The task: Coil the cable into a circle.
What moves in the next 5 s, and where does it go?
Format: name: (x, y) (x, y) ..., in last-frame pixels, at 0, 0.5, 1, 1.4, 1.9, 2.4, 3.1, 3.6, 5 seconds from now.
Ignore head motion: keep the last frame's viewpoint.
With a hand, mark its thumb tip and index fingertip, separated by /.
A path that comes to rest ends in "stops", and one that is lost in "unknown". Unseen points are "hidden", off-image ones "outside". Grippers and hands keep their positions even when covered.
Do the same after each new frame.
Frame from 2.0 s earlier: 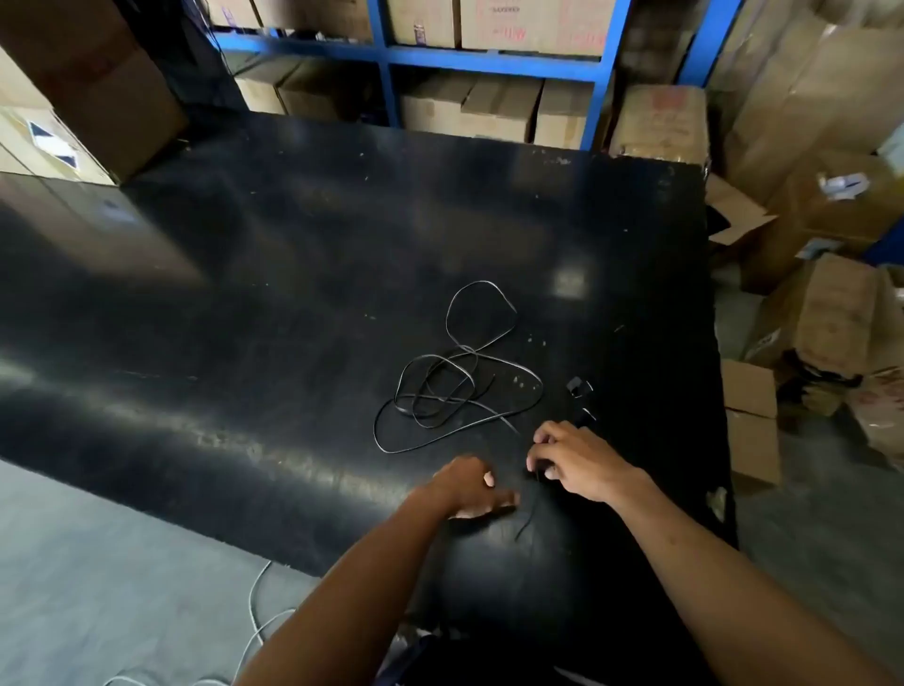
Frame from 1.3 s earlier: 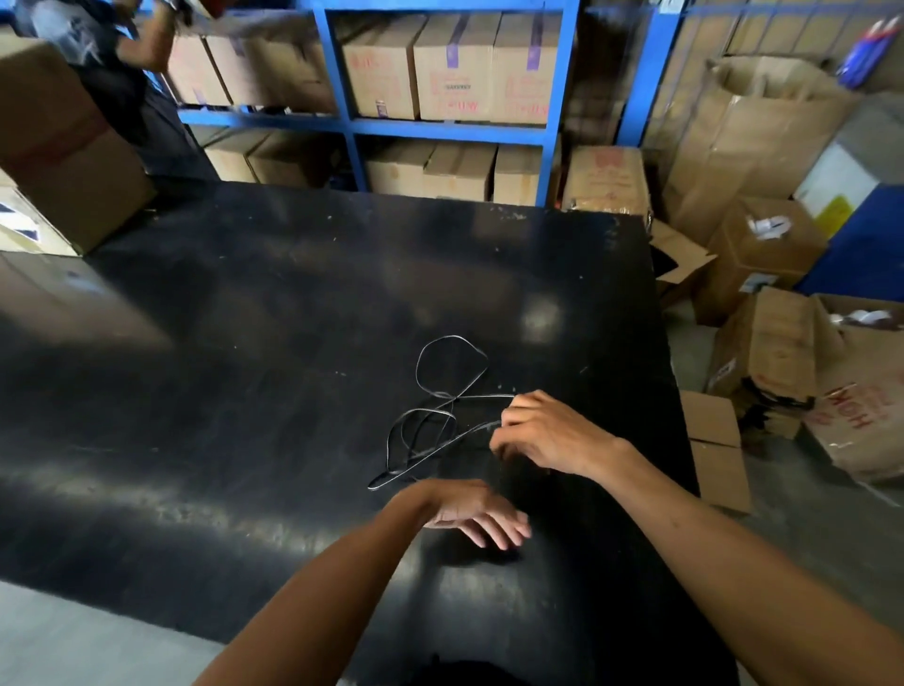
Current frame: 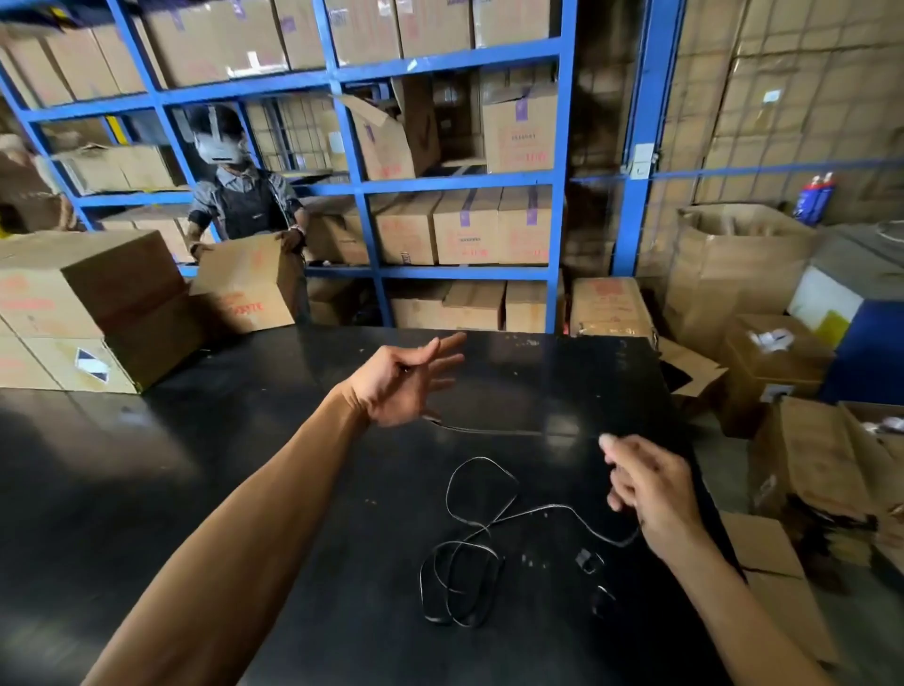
black cable: (473, 545) (490, 532) (471, 532) (558, 596) (486, 322) (487, 377) (408, 255) (481, 395) (497, 423)
left hand: (442, 347)/(466, 340) (527, 421)/(568, 395) (407, 311)/(429, 289) (514, 405)/(541, 388) (459, 285)/(498, 255) (482, 359)/(511, 344) (378, 226)/(412, 196) (471, 366)/(506, 356) (482, 383)/(527, 378)
right hand: (599, 444)/(609, 470) (564, 302)/(563, 322) (535, 435)/(542, 469) (583, 281)/(575, 299) (514, 413)/(504, 432) (532, 324)/(522, 342) (459, 390)/(440, 407) (510, 309)/(501, 316) (504, 314)/(509, 312)

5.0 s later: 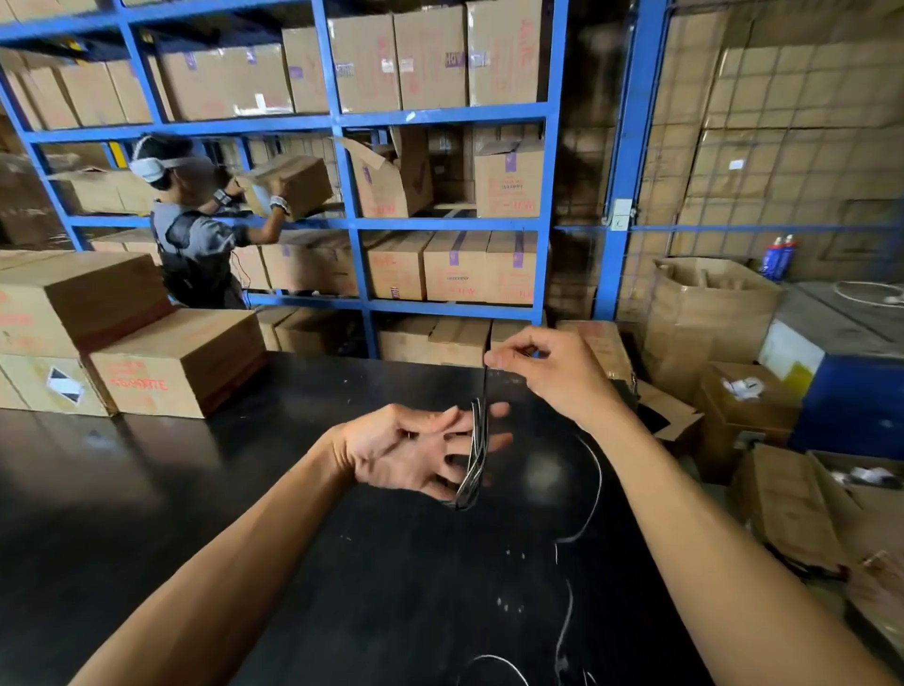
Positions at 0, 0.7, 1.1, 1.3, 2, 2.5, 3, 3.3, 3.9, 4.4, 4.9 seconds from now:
black cable: (475, 455) (424, 383) (480, 447) (479, 385) (455, 426) (469, 373) (437, 411) (491, 461) (453, 365) (489, 429) (479, 458)
left hand: (462, 416)/(504, 414) (408, 353)/(436, 342) (469, 412)/(510, 412) (459, 355)/(508, 343) (445, 396)/(475, 393) (447, 343)/(491, 325) (426, 382)/(456, 377) (482, 421)/(523, 424) (438, 339)/(469, 324) (484, 391)/(512, 418) (506, 421)/(506, 451)
right hand: (485, 351)/(490, 350) (507, 398)/(504, 425) (508, 317)/(505, 325) (491, 367)/(477, 379) (519, 334)/(508, 359) (486, 404)/(471, 415) (525, 367)/(514, 388) (508, 339)/(504, 356) (494, 454)/(478, 445) (504, 416)/(502, 376) (500, 416)/(497, 392)

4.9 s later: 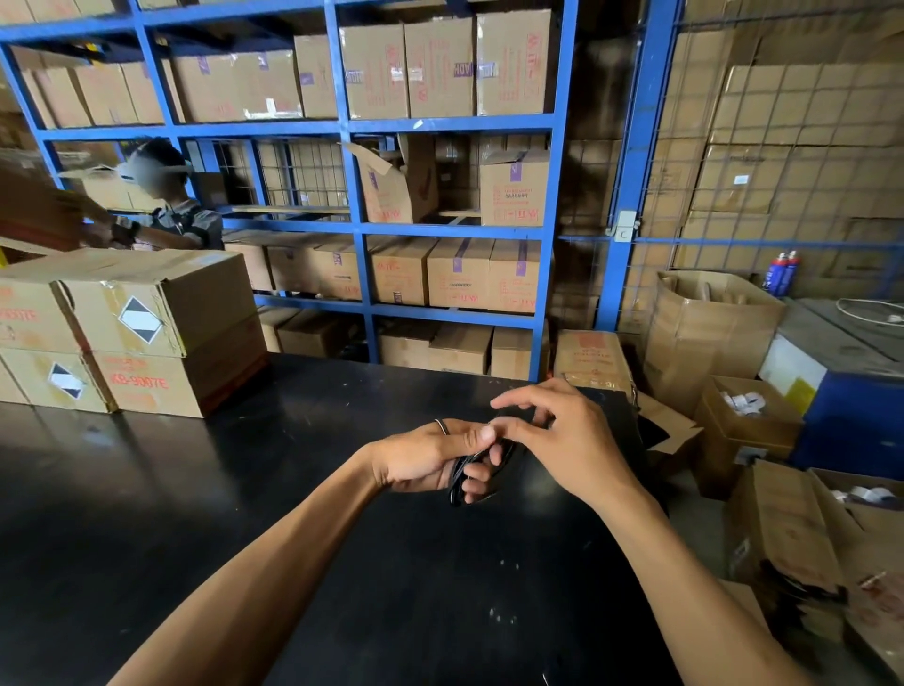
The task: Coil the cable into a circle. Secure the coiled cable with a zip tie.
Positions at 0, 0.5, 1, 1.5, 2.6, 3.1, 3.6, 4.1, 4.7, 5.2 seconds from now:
black cable: (473, 467) (495, 500) (506, 500) (499, 479) (510, 519) (502, 573) (438, 647) (436, 673) (482, 652) (489, 640)
black binder clip: hidden hidden hidden hidden hidden outside outside outside (498, 653) (497, 605)
left hand: (501, 430)/(500, 461) (519, 505)/(467, 508) (520, 490)/(468, 501) (522, 441)/(488, 463) (512, 464)/(519, 484) (489, 542)/(491, 535) (424, 629)/(421, 616) (421, 649)/(419, 639) (476, 616)/(482, 604) (481, 591)/(485, 604)
right hand: (496, 426)/(493, 402) (502, 412)/(478, 387) (501, 432)/(480, 428) (527, 435)/(506, 417) (541, 491)/(524, 457) (529, 542)/(519, 516) outside outside (507, 593)/(494, 582) (508, 586)/(499, 582)

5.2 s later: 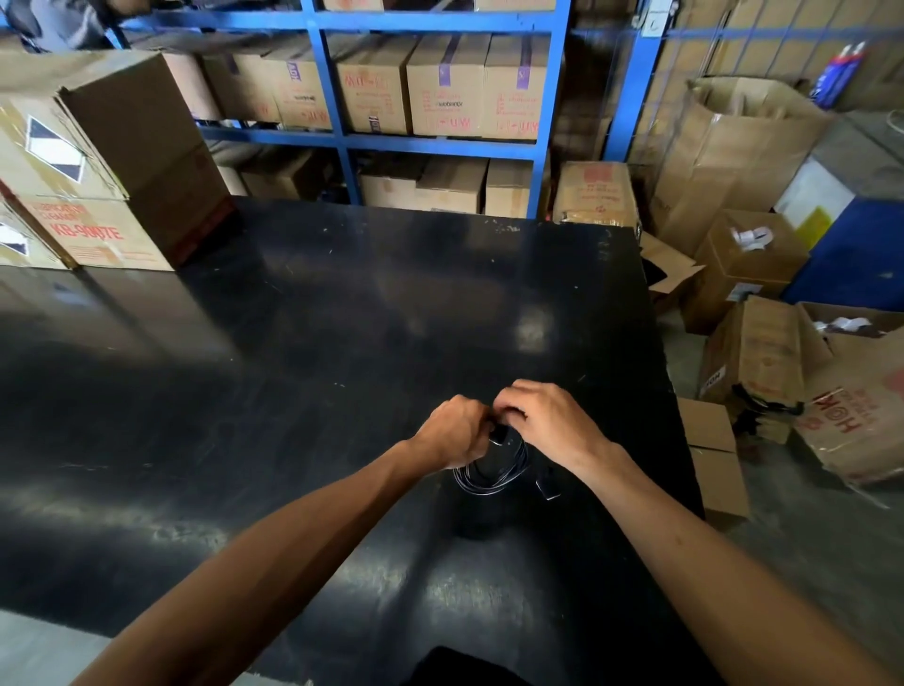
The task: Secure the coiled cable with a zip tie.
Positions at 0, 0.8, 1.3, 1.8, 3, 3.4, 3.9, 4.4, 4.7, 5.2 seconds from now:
black cable: (490, 461) (493, 449) (503, 423) (507, 391) (493, 442) (509, 461) (514, 457) (519, 450) (509, 450) (514, 436)
black binder clip: (499, 433) (518, 410) (530, 396) (521, 367) (486, 464) (507, 486) (510, 486) (526, 471) (502, 476) (496, 456)
black binder clip: (547, 487) (547, 487) (547, 487) (547, 487) (546, 476) (539, 429) (533, 406) (528, 411) (525, 415) (542, 415)
left hand: (482, 421)/(486, 432) (495, 410)/(490, 429) (486, 412)/(499, 395) (477, 390)/(487, 369) (479, 413)/(481, 419) (500, 426)/(505, 403) (505, 424)/(507, 431) (504, 415)/(516, 421) (509, 411)/(523, 420) (529, 423)/(512, 410)
right hand: (509, 417)/(500, 413) (520, 415)/(513, 412) (542, 392)/(543, 370) (515, 423)/(533, 412) (549, 477)/(536, 458) (544, 419)/(544, 418) (526, 409)/(526, 420) (515, 430)/(526, 410) (526, 413)/(535, 414) (552, 407)/(549, 410)

